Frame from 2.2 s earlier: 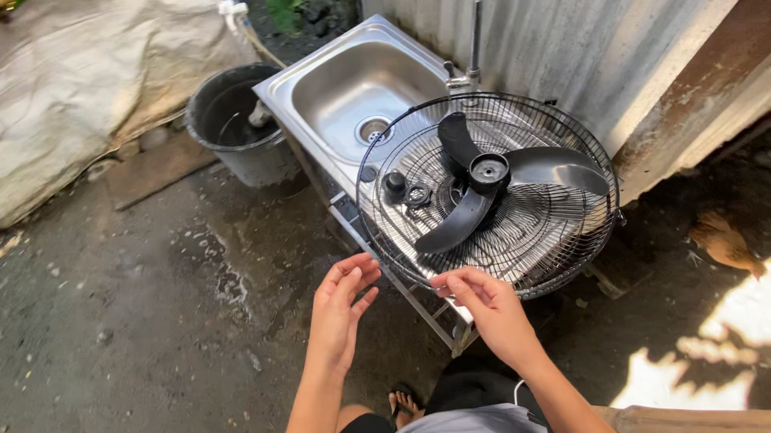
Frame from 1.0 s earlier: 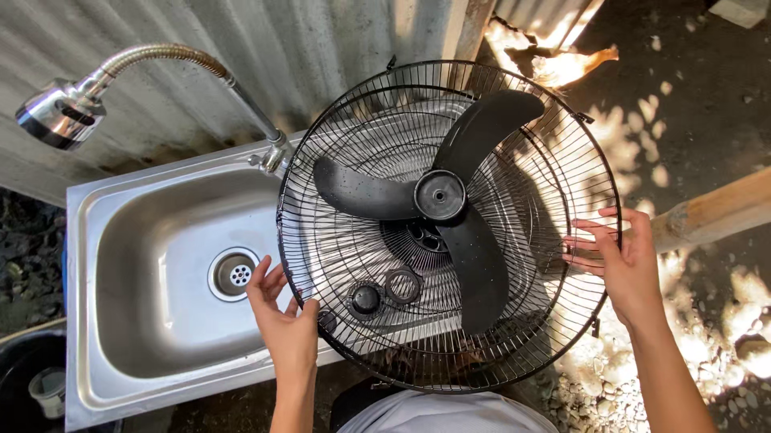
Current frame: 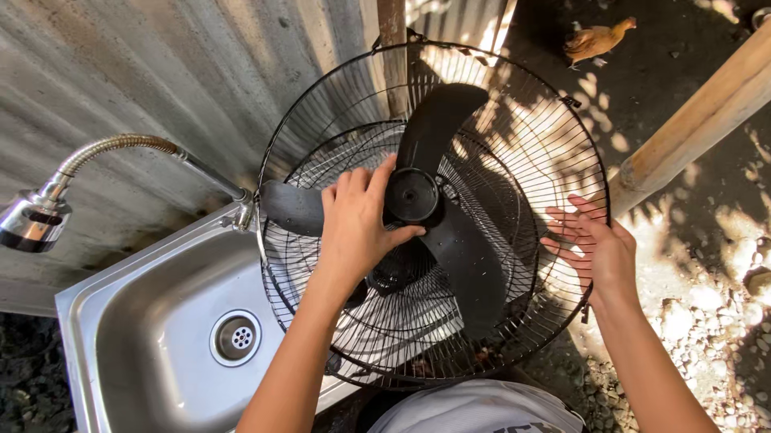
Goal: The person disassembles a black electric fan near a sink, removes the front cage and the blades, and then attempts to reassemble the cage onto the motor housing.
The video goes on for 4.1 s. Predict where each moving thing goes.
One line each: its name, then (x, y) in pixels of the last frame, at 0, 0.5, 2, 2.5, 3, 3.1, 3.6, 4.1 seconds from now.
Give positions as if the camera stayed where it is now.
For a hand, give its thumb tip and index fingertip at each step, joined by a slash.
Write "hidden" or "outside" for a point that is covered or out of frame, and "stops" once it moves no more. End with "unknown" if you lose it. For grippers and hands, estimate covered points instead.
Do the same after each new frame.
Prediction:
black wire rear fan cage with open hub: (431, 209) (464, 178) (496, 201) (516, 234) (567, 203) (558, 212) outside outside
black three-blade fan propeller: (411, 195) (175, 264) (406, 293) (406, 293) (406, 293) (406, 293) hidden hidden
black plastic ring lock nut: (324, 322) (324, 322) (324, 322) (460, 324) (309, 313) (333, 349) outside hidden
left hand: (417, 236)/(388, 151) (241, 269)/(134, 251) (444, 335)/(446, 245) (451, 335)/(460, 284) (344, 311)/(296, 281) (361, 332)/(314, 311) (565, 427)/(563, 365) outside
right hand: (586, 217)/(569, 200) (624, 200)/(608, 180) (683, 261)/(664, 235) (691, 313)/(679, 283) outside/(762, 274) (765, 308)/(751, 271) outside outside

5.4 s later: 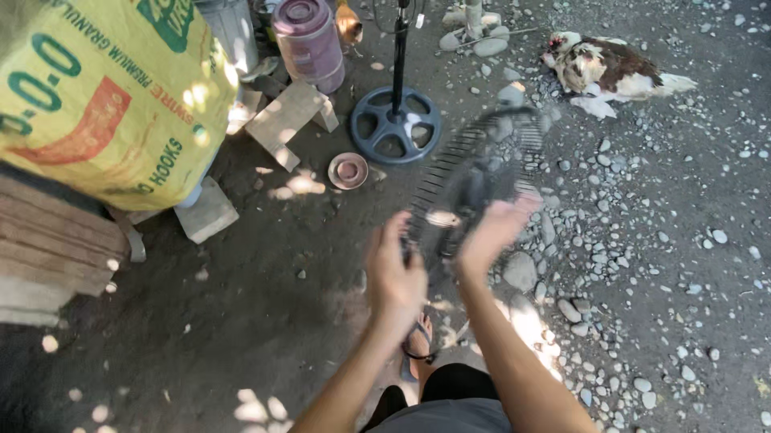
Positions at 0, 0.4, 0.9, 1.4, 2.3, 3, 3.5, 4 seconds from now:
black wire rear fan cage with open hub: (472, 192) (431, 130) (416, 110) (336, 148) (276, 58) (293, 44) (318, 20) (315, 19)
black plastic ring lock nut: (407, 247) (398, 204) (388, 161) (380, 124) (332, 41) (416, 62) (450, 49) (450, 23)
black power cord with plug: (392, 14) (392, 14) (392, 14) (392, 14) (392, 14) (392, 14) (411, 37) outside
left hand: (410, 253)/(404, 214) (373, 166)/(372, 126) (370, 115)/(378, 66) (367, 134)/(386, 90) (273, 50)/(289, 25) (310, 30)/outside (315, 17)/outside (319, 14)/outside
right hand: (505, 201)/(514, 189) (482, 136)/(514, 133) (432, 91)/(437, 79) (382, 100)/(386, 82) (337, 26)/(327, 17) (416, 40)/(417, 40) (439, 56)/(449, 34) (438, 23)/(440, 13)

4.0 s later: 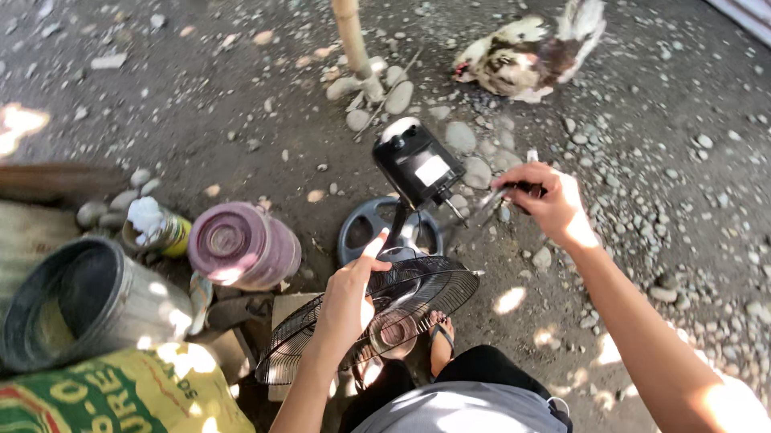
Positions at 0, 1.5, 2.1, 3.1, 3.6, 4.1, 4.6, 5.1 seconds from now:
black wire rear fan cage with open hub: (373, 315) (377, 286) (413, 273) (447, 287) (472, 237) (469, 232) (476, 238) (479, 239)
black plastic ring lock nut: (525, 192) (473, 168) (517, 251) hidden hidden hidden hidden hidden
black power cord with plug: (488, 202) (423, 158) (411, 173) stops
left hand: (359, 294)/(380, 231) (374, 257)/(382, 201) (391, 267)/(412, 239) (445, 285)/(466, 257) (433, 257)/(446, 215) (409, 278)/(424, 230) (407, 263)/(425, 219) (413, 278)/(431, 229)
right hand: (506, 197)/(499, 184) (451, 158)/(452, 147) (490, 230)/(494, 226) (523, 263)/(534, 238) (545, 189)/(541, 180) (551, 174)/(544, 162) (547, 160)/(540, 150) (554, 162)/(547, 154)

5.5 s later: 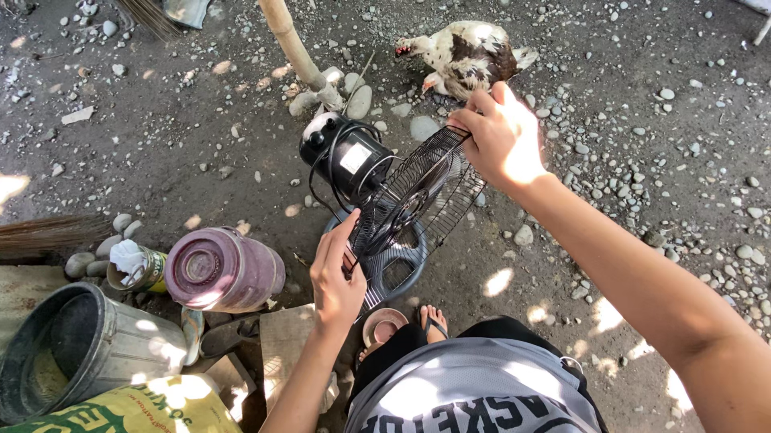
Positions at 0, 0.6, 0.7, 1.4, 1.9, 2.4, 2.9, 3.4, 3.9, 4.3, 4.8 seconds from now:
black wire rear fan cage with open hub: (404, 207) (403, 206) (403, 206) (395, 202) (377, 189) (375, 184) (385, 183) (391, 171) (386, 173) (385, 170) (390, 160)
black plastic ring lock nut: hidden hidden hidden hidden hidden hidden hidden (465, 210) (424, 234) (432, 257) (411, 280)
left hand: (349, 260)/(353, 212) (344, 259)/(351, 213) (346, 264)/(350, 216) (331, 258)/(338, 218) (307, 243)/(306, 208) (312, 243)/(314, 199) (315, 225)/(316, 196) (313, 225)/(335, 192) (315, 230)/(336, 189) (321, 237)/(341, 191) (323, 229)/(344, 193)
right hand: (455, 126)/(458, 121) (459, 126)/(459, 122) (458, 127)/(458, 122) (451, 121)/(452, 118) (427, 98)/(424, 94) (437, 91)/(427, 86) (436, 93)/(430, 84) (478, 197)/(476, 202) (442, 220)/(420, 212) (418, 282)/(434, 232) (384, 305)/(402, 234)

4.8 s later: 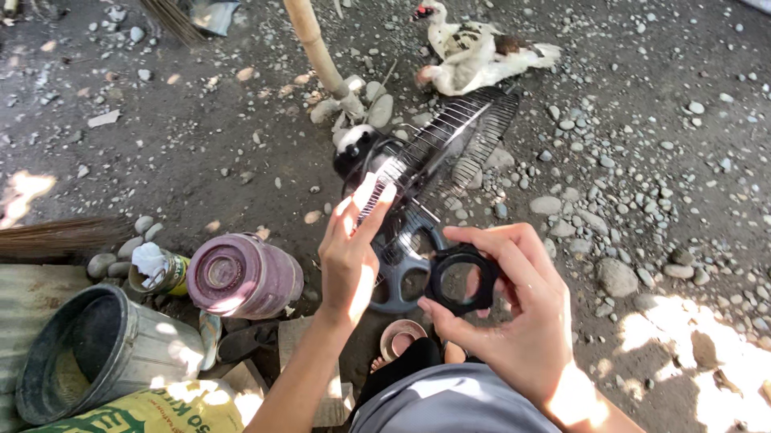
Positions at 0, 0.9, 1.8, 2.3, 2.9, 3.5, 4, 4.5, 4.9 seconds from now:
black plastic ring lock nut: (461, 280) (497, 212) (425, 213) (419, 209) (418, 209) (417, 209) (414, 213) (412, 211) (407, 209)
right hand: (433, 304)/(454, 234) (469, 238)/(494, 186) (417, 227)/(445, 186) (406, 215)/(425, 191) (408, 218)/(421, 197) (400, 219)/(425, 197) (405, 222)/(418, 195) (396, 222)/(417, 193) (406, 204)/(417, 206)

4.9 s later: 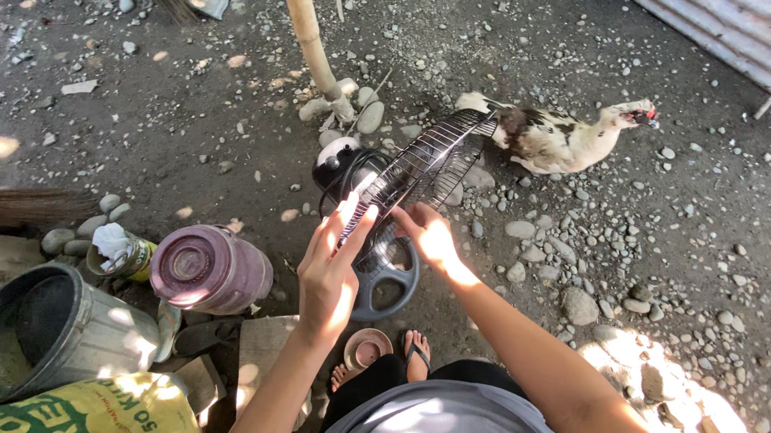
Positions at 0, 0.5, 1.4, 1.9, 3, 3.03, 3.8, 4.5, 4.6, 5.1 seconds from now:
right hand: (392, 214)/(403, 217) (394, 217)/(395, 223) (386, 227)/(407, 207) (391, 229)/(402, 204) (381, 229)/(398, 203) (380, 229)/(397, 203) (381, 222)/(399, 207) (379, 224)/(405, 199) (397, 209)/(397, 211) (395, 209)/(399, 214)

